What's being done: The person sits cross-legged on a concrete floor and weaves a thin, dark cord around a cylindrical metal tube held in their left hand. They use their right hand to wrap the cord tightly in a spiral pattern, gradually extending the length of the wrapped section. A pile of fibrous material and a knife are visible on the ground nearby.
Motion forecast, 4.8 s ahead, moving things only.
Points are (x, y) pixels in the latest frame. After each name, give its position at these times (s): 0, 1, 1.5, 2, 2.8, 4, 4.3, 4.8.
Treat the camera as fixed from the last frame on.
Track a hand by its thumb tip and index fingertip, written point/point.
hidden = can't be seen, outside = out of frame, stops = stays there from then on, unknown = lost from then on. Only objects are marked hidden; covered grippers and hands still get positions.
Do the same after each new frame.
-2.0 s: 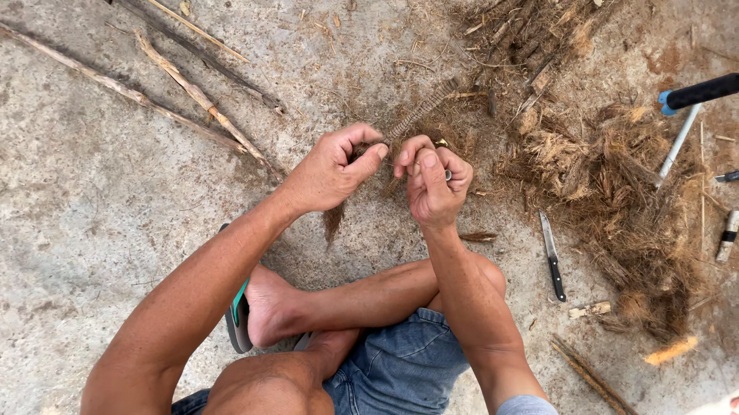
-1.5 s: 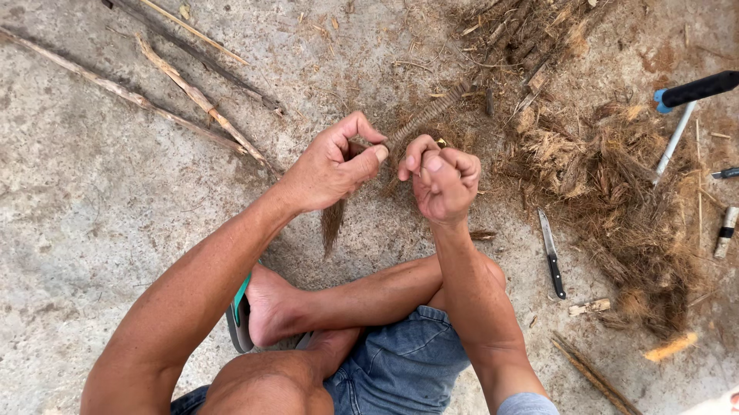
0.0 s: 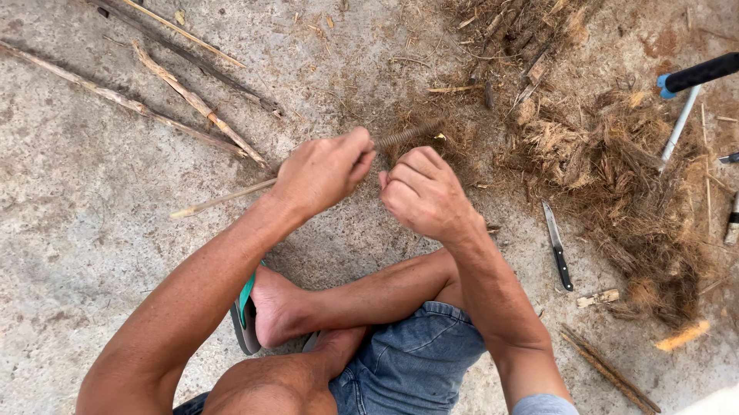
thin stick wrapped in brown fiber and dark cord: (352, 152) (344, 119) (347, 162) (401, 98) (372, 192) (355, 159) (359, 188) (397, 148)
short metal tube spool of dark cord: hidden (388, 180) (422, 148) (445, 125) (442, 191) (403, 190) (427, 187) (437, 177)
left hand: (368, 154)/(360, 153) (362, 111)/(349, 110) (373, 182)/(370, 175) (406, 109)/(392, 107) (388, 219)/(391, 212) (381, 162)/(376, 163) (376, 215)/(378, 209) (403, 151)/(392, 151)
right hand: (378, 177)/(398, 198) (362, 165)/(385, 178) (397, 164)/(420, 159) (422, 121)/(438, 133) (418, 209)/(442, 205) (391, 183)/(403, 184) (401, 203)/(422, 199) (429, 161)/(427, 165)

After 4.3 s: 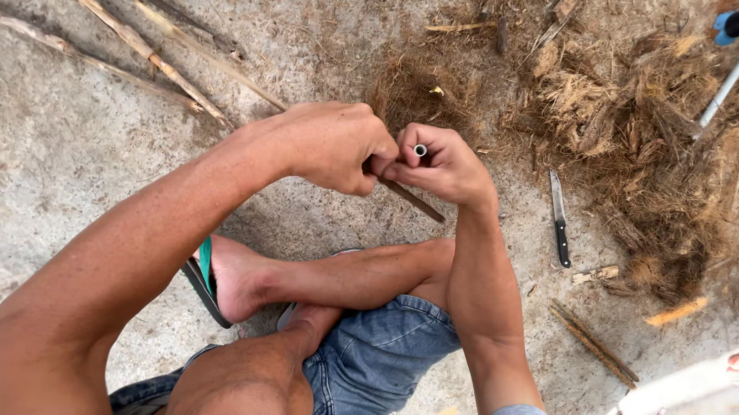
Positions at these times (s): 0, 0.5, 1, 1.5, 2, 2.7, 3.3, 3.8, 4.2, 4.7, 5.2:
thin stick wrapped in brown fiber and dark cord: (341, 149) (385, 103) (410, 97) (427, 105) (433, 105) (445, 98) (450, 96) (432, 110) (419, 116) (420, 108) (402, 90)
short metal tube spool of dark cord: (420, 151) (433, 140) (446, 128) (466, 130) (471, 131) (480, 129) (480, 130) (468, 140) (462, 141) (464, 141) (439, 145)
left hand: (359, 181)/(361, 174) (392, 108)/(378, 106) (416, 108)/(399, 106) (406, 87)/(406, 93) (400, 130)/(412, 103) (385, 136)/(415, 105) (382, 120)/(392, 81) (431, 122)/(449, 94) (419, 129)/(420, 105) (415, 122)/(416, 111) (404, 100)/(402, 80)
right hand: (390, 167)/(414, 164) (422, 122)/(421, 126) (428, 95)/(415, 81) (446, 105)/(430, 94) (450, 106)/(435, 93) (465, 98)/(450, 84) (468, 100)/(454, 87) (450, 117)/(437, 106) (446, 115)/(431, 105) (465, 121)/(440, 123) (426, 125)/(424, 139)

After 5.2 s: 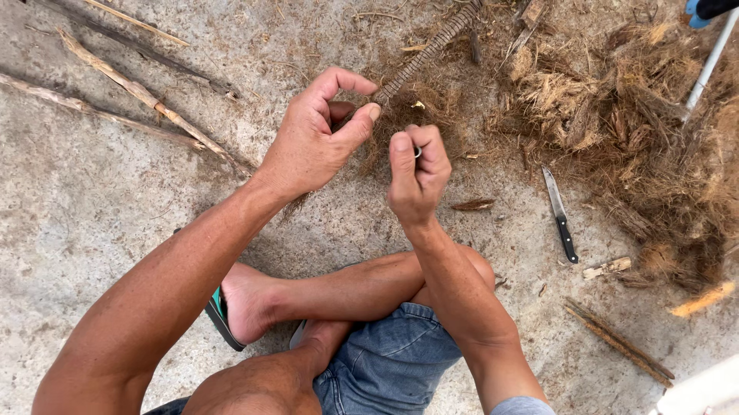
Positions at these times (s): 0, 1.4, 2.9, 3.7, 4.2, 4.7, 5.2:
thin stick wrapped in brown fiber and dark cord: (372, 105) (361, 130) (359, 137) (387, 128) (416, 113) (422, 105) (427, 104)
short metal tube spool of dark cord: (416, 152) (410, 152) (411, 140) (435, 137) (457, 131) (464, 126) (470, 123)
left hand: (374, 115)/(371, 96) (363, 138)/(357, 136) (362, 150)/(354, 149) (375, 139)/(378, 132) (352, 149)/(370, 128) (346, 158)/(357, 128) (345, 148)/(361, 119)
right hand: (400, 135)/(401, 148) (381, 161)/(405, 162) (389, 150)/(408, 150) (403, 123)/(393, 118) (429, 108)/(419, 111) (434, 102)/(425, 101) (443, 99)/(433, 101)

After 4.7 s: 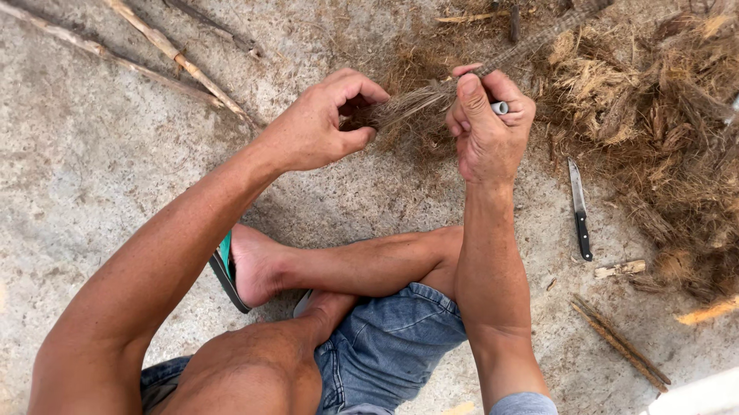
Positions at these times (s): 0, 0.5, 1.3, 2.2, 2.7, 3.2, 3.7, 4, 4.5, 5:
thin stick wrapped in brown fiber and dark cord: (456, 82) (461, 81) (455, 82) (451, 85) (455, 83) (460, 82) (461, 83) (440, 99) (427, 105) (417, 117)
short metal tube spool of dark cord: (499, 108) (506, 106) (498, 107) (494, 108) (497, 108) (501, 107) (499, 109) (483, 116) (474, 120) (462, 130)
left hand: (368, 132)/(383, 101) (368, 121)/(388, 92) (371, 125)/(373, 110) (358, 129)/(380, 109) (357, 129)/(378, 109) (352, 136)/(379, 109) (348, 147)/(385, 91) (375, 125)/(409, 89) (386, 93)/(408, 105) (408, 102)/(407, 117)
right hand: (470, 79)/(459, 78) (480, 77)/(468, 79) (472, 80)/(457, 82) (467, 82)/(455, 86) (470, 81)/(458, 80) (474, 79)/(462, 79) (473, 83)/(460, 83) (452, 93)/(443, 95) (437, 102)/(430, 93) (424, 120)/(416, 108)

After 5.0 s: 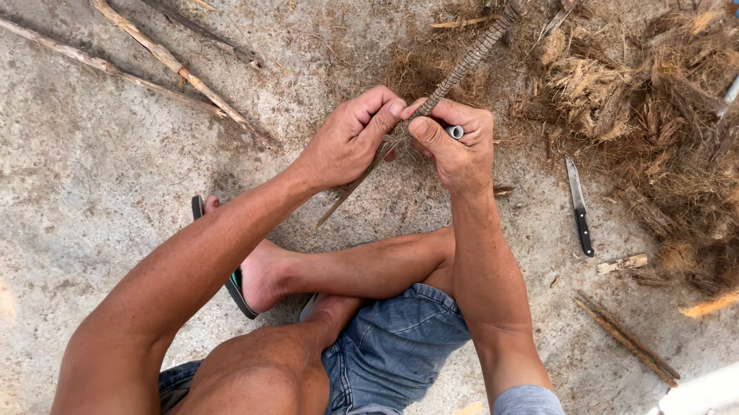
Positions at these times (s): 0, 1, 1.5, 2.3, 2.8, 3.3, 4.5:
thin stick wrapped in brown fiber and dark cord: (410, 121) (407, 118) (407, 121) (401, 128) (401, 124) (398, 123) (386, 101)
left hand: (400, 107)/(401, 122) (388, 124)/(404, 126) (387, 132)/(403, 135) (393, 143)/(398, 161) (371, 108)/(398, 137) (400, 140)/(397, 157) (387, 111)/(393, 103)
right hand: (416, 123)/(409, 112) (416, 111)/(409, 104) (413, 117)/(408, 109) (408, 128)/(404, 116) (407, 127)/(400, 115) (407, 122)/(404, 111) (454, 106)/(433, 92)

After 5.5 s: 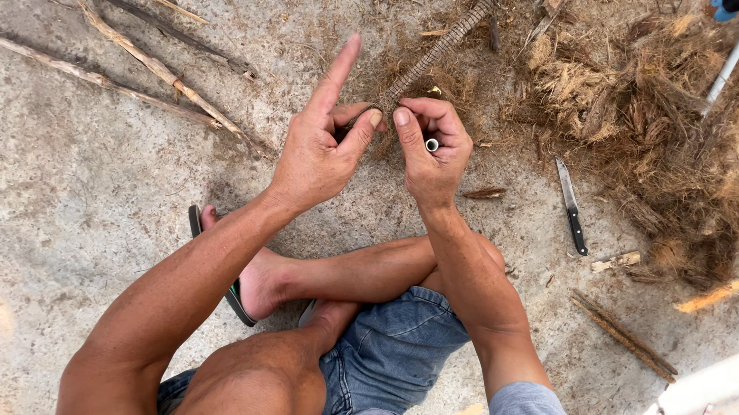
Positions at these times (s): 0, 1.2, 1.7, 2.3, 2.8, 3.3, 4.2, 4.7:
thin stick wrapped in brown fiber and dark cord: (376, 107) (355, 148) (367, 185) (353, 112) (361, 170) (436, 163) (429, 226) (435, 161)
short metal tube spool of dark cord: (432, 144) (415, 159) (436, 139) (396, 189) (446, 183) (478, 192) (514, 211) (476, 188)
left hand: (377, 122)/(364, 57) (364, 156)/(367, 156) (375, 199)/(389, 191) (371, 112)/(362, 109) (390, 186)/(392, 180) (440, 172)/(436, 166) (450, 259)/(451, 247) (440, 164)/(434, 161)
right hand: (401, 114)/(406, 104) (396, 151)/(406, 158) (409, 164)/(438, 156) (371, 175)/(395, 187) (422, 192)/(440, 193) (459, 195)/(470, 196) (487, 237)/(500, 228) (467, 196)/(465, 194)

